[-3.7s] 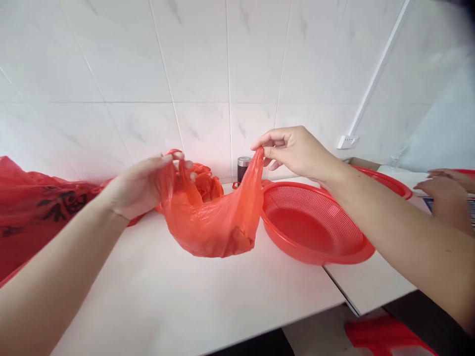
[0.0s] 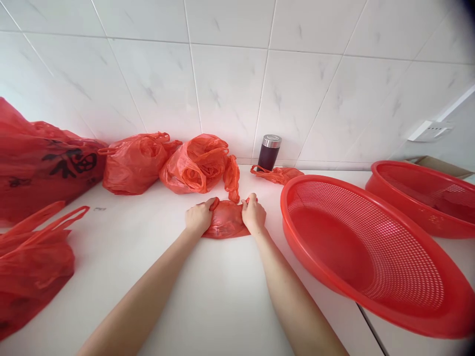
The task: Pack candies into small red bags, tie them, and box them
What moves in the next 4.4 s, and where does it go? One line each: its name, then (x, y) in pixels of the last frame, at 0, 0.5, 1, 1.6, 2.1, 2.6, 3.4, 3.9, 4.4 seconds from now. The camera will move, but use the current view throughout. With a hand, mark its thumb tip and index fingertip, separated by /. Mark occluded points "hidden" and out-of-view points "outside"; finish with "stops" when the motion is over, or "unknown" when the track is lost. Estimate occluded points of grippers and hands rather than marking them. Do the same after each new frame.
small red plastic bag of candies: (226, 220) (221, 222) (224, 224) (121, 281) (20, 314) (34, 310) stops
small red plastic bag: (278, 175) (278, 175) (278, 175) (278, 175) (278, 175) (278, 175) (281, 170) (301, 278) (297, 243)
red plastic colander: (425, 198) (425, 198) (425, 198) (425, 198) (425, 198) (425, 198) (425, 198) outside hidden
left hand: (212, 209)/(217, 202) (188, 215)/(183, 222) (202, 217)/(201, 203) (116, 256)/(109, 258) outside (261, 224)/(261, 218) (290, 184)/(286, 183) (316, 281)/(311, 285) (301, 242)/(297, 248)
right hand: (245, 201)/(248, 201) (249, 199)/(250, 200) (248, 197)/(249, 199) (250, 200)/(253, 193) (250, 202)/(252, 195) (273, 313)/(263, 296) (452, 224)/outside outside unknown

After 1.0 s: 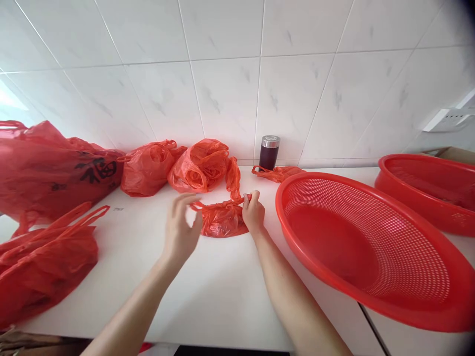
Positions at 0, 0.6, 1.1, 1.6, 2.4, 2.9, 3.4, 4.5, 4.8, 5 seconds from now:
small red plastic bag of candies: (223, 220) (133, 266) (59, 286) (69, 274) stops
small red plastic bag: (279, 174) (279, 174) (279, 174) (279, 174) (281, 169) (292, 270) (290, 238) (226, 216) (242, 215) (243, 220)
red plastic colander: (430, 191) (430, 191) (430, 191) (430, 191) (430, 191) outside hidden (334, 201) stops
left hand: (201, 213)/(200, 199) (129, 245)/(124, 247) (42, 263)/(40, 246) (256, 219)/(257, 214) (289, 182)/(286, 182) (306, 272)/(302, 277) (291, 235)/(289, 242) (216, 221)/(230, 232) (230, 233)/(237, 234) (213, 229)/(214, 232)
right hand: (247, 195)/(248, 197) (249, 198)/(252, 192) (248, 200)/(251, 194) (262, 298)/(254, 284) (468, 219)/outside outside unknown

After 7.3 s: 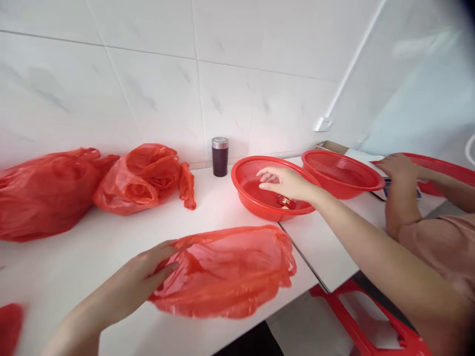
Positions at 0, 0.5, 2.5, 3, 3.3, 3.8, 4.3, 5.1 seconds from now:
small red plastic bag: (216, 265) (231, 272) hidden (233, 256) (229, 257) (230, 253) stops
handful of red wrapped candies: (286, 203) (285, 203) (241, 248) stops
handful of patterned wrapped candies: hidden hidden (288, 189) (273, 186) (257, 208) (218, 260) stops
right hand: (262, 192)/(256, 181) (288, 209)/(276, 193) (282, 194)/(279, 187) (264, 184)/(261, 181) unknown

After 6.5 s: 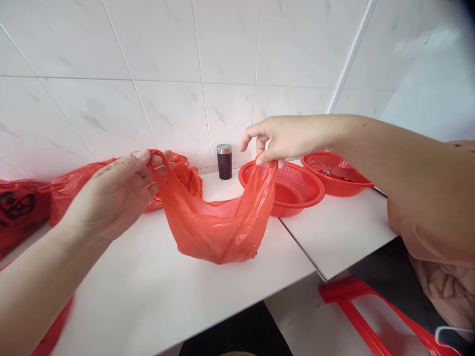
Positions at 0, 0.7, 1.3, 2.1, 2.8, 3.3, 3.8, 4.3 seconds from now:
small red plastic bag: (217, 225) (193, 239) (191, 229) (191, 239) (201, 245) (210, 227) (206, 221) (203, 222)
left hand: (149, 152)/(164, 163) (193, 166)/(201, 181) (189, 205)/(196, 207) (173, 215)/(188, 208) (187, 212)/(193, 209) (185, 214)/(187, 214) (171, 214)/(171, 217) (160, 226)/(164, 230)
right hand: (254, 129)/(255, 122) (190, 174)/(187, 162) (194, 179)/(188, 179) (192, 202)/(187, 204) (209, 211)/(205, 208) (228, 208)/(225, 202) (235, 202)/(234, 197) (237, 198)/(233, 196)

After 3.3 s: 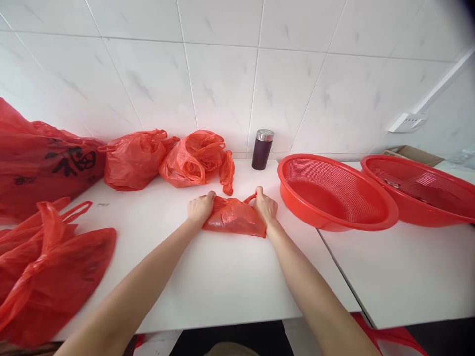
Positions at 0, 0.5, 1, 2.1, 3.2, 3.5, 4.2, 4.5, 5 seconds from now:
small red plastic bag: (235, 217) (232, 209) (229, 211) (232, 213) (234, 213) (233, 216) (240, 236) (240, 235) (238, 223)
left hand: (213, 198)/(214, 198) (200, 194)/(199, 197) (189, 205)/(192, 209) (227, 202)/(226, 200) (226, 202)/(226, 205) (221, 209)/(220, 196) (232, 221)/(223, 234) (232, 226)/(226, 233) (236, 241)/(235, 265)
right hand: (258, 202)/(255, 194) (266, 196)/(265, 191) (270, 193)/(265, 190) (243, 202)/(242, 202) (244, 203)/(243, 206) (239, 208)/(237, 200) (232, 208)/(243, 218) (233, 207)/(235, 211) (249, 190)/(247, 197)

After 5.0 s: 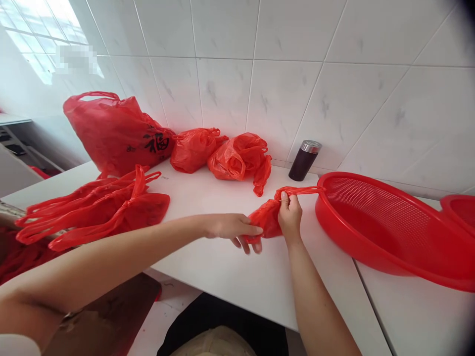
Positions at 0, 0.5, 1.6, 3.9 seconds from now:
small red plastic bag: (268, 219) (241, 227) (152, 226) outside
left hand: (266, 230)/(259, 251) (242, 212)/(243, 206) (137, 223)/(141, 197) outside
right hand: (284, 193)/(280, 200) (280, 191)/(278, 196) (263, 203)/(265, 209) (257, 214)/(262, 215)

